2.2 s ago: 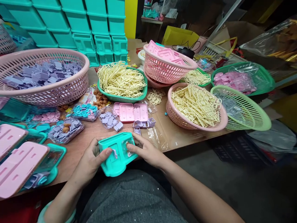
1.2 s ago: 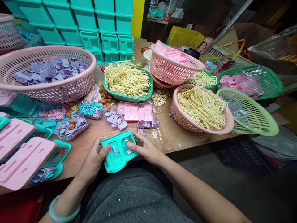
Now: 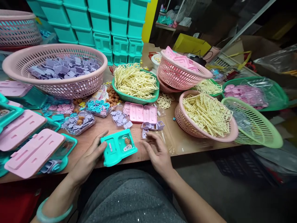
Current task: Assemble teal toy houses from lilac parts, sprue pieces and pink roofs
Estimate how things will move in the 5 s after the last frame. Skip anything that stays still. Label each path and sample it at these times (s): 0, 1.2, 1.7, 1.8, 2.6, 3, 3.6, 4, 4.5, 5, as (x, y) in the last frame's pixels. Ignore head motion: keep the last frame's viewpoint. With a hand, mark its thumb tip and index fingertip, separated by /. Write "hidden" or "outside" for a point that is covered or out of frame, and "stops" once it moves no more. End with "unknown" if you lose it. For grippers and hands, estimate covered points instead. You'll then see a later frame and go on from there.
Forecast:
teal toy house body: (119, 147) (117, 147) (120, 147) (121, 147) (122, 146) (124, 147) (123, 146) (123, 146) (127, 151) (129, 148)
lilac door piece: (145, 134) (141, 137) (124, 151) (124, 153) (128, 159) (132, 161) (131, 160) (131, 159) (131, 170) (131, 169)
left hand: (107, 140)/(108, 130) (109, 144)/(110, 142) (116, 148)/(113, 143) (116, 148)/(114, 143) (123, 158)/(113, 145) (126, 163)/(113, 145) (126, 161)/(112, 145) (126, 160)/(113, 143) (131, 175)/(116, 141) (133, 176)/(115, 136)
right hand: (145, 141)/(145, 133) (139, 145)/(140, 141) (123, 158)/(127, 153) (122, 159)/(127, 154) (128, 165)/(130, 160) (132, 167)/(132, 159) (130, 167)/(131, 158) (131, 164)/(131, 157) (133, 172)/(142, 136) (132, 170)/(140, 132)

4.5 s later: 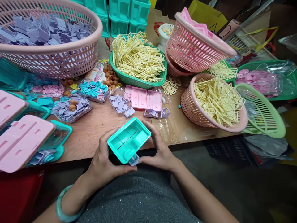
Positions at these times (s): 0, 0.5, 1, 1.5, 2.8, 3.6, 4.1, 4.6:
teal toy house body: (129, 141) (132, 138) (126, 135) (124, 136) (124, 135) (133, 136) (135, 133) (110, 141)
lilac door piece: (134, 160) (134, 160) (125, 143) (120, 146) (118, 134) (123, 142) (122, 132) (99, 141)
left hand: (134, 165)/(116, 130) (136, 168)/(115, 124) (125, 144)/(105, 119) (121, 147)/(104, 120) (114, 132)/(113, 118) (124, 135)/(124, 122) (118, 125)/(125, 121) (94, 131)/(102, 124)
right hand: (136, 162)/(146, 125) (134, 161)/(144, 120) (127, 146)/(133, 117) (124, 151)/(131, 116) unknown

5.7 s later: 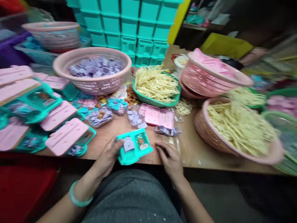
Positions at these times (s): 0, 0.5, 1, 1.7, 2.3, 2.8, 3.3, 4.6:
teal toy house body: (134, 146) (133, 145) (141, 146) (141, 145) (141, 140) stops
lilac door piece: (129, 144) (127, 144) (144, 152) (146, 153) (136, 154) stops
small teal knob: hidden (158, 140) (149, 154) (149, 153) (136, 154) stops
cream plastic sprue frame: hidden hidden hidden hidden hidden hidden (160, 85) (166, 121)
cream plastic sprue frame: hidden hidden hidden hidden (182, 105) (182, 105) (181, 104) (177, 116)
left hand: (124, 139)/(127, 139) (125, 139)/(127, 137) (143, 146)/(134, 139) (145, 155)/(134, 139) (133, 147)/(134, 122) (173, 96)/(172, 96) (170, 87)/(166, 88) (165, 110)/(168, 103)
right hand: (161, 147)/(158, 145) (163, 142)/(160, 143) (156, 158)/(153, 161) (156, 161)/(152, 165) (166, 135)/(164, 132) (183, 113)/(180, 109) (178, 108)/(179, 104) (186, 109)/(178, 107)

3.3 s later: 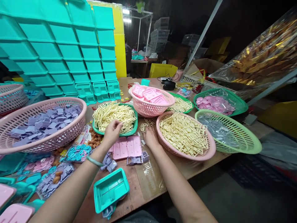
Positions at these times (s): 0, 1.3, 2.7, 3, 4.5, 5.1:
cream plastic sprue frame: (116, 125) (126, 161) (138, 157) (136, 160) (66, 198) (68, 197)
cream plastic sprue frame: (145, 127) (131, 154) (152, 144) (139, 155) (65, 197) (68, 195)
left hand: (125, 123)/(122, 126) (122, 151)/(125, 140) (130, 146)/(140, 140) (132, 150)/(138, 144) (65, 190)/(74, 183) (66, 191)/(76, 183)
right hand: (144, 132)/(144, 127) (135, 146)/(132, 142) (160, 138)/(159, 141) (145, 151)/(146, 156) (61, 164)/(65, 157) (72, 143)/(72, 141)

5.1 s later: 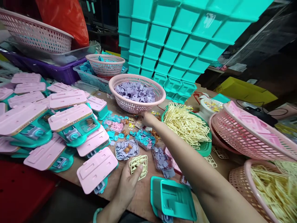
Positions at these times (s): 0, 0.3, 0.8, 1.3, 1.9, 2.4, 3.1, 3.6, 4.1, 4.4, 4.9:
cream plastic sprue frame: (138, 167) (141, 166) (148, 166) (145, 166) (153, 166) (149, 160) (154, 160) (153, 162) (142, 165) (143, 161) (154, 154)
cream plastic sprue frame: (139, 166) (141, 165) (148, 165) (146, 165) (154, 165) (149, 159) (155, 159) (153, 161) (142, 163) (144, 160) hidden
small yellow plastic piece: hidden hidden hidden hidden (172, 154) (142, 151) (150, 153) (146, 153) (135, 155) (136, 152) (145, 151)
small white sticker sheet: hidden hidden hidden hidden hidden hidden hidden (138, 121) (138, 121) (137, 121) (149, 144)
left hand: (142, 163)/(141, 159) (144, 162)/(143, 156) (154, 165)/(152, 162) (153, 165)/(148, 156) (148, 152)/(155, 148) (149, 153)/(149, 145) (149, 152)/(157, 145) (148, 153)/(153, 149) (137, 156)/(138, 149) (138, 151)/(138, 144) (150, 148)/(152, 146)
right hand: (137, 120)/(136, 117) (144, 119)/(138, 118) (144, 118)/(146, 115) (141, 116)/(144, 112) (176, 153)/(175, 154) (196, 165)/(192, 166) (198, 160)/(191, 156) (174, 150)/(168, 147) (145, 122)/(143, 124) (146, 120)/(146, 122) (156, 162)/(153, 155)

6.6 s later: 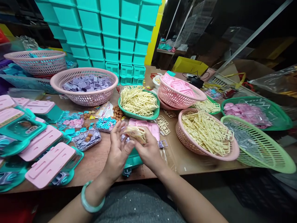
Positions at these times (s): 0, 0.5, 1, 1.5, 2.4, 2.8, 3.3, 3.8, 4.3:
cream plastic sprue frame: (135, 134) (120, 137) (119, 139) (119, 138) (121, 142) (124, 138) (123, 136) (133, 151) (130, 152)
cream plastic sprue frame: (136, 134) (121, 136) (132, 128) (130, 130) (133, 128) (137, 126) (123, 135) (134, 150) (131, 152)
small white sticker sheet: (135, 133) (117, 151) (115, 149) (115, 148) (114, 147) (121, 147) (124, 142) (134, 153) hidden
left hand: (136, 141)/(124, 123) (114, 133)/(120, 122) (111, 132)/(120, 122) (110, 131)/(118, 121) (109, 130)/(119, 121) (120, 135)/(120, 122) (97, 129)/(118, 120) (121, 150)/(121, 135) (126, 164)/(126, 145)
right hand: (130, 137)/(130, 132) (122, 146)/(122, 132) (138, 126)/(131, 125) (137, 131)/(131, 125) (139, 128)/(134, 126) (143, 124)/(140, 118) (116, 153)/(121, 128) (135, 152)/(131, 147) (132, 154)/(131, 153)

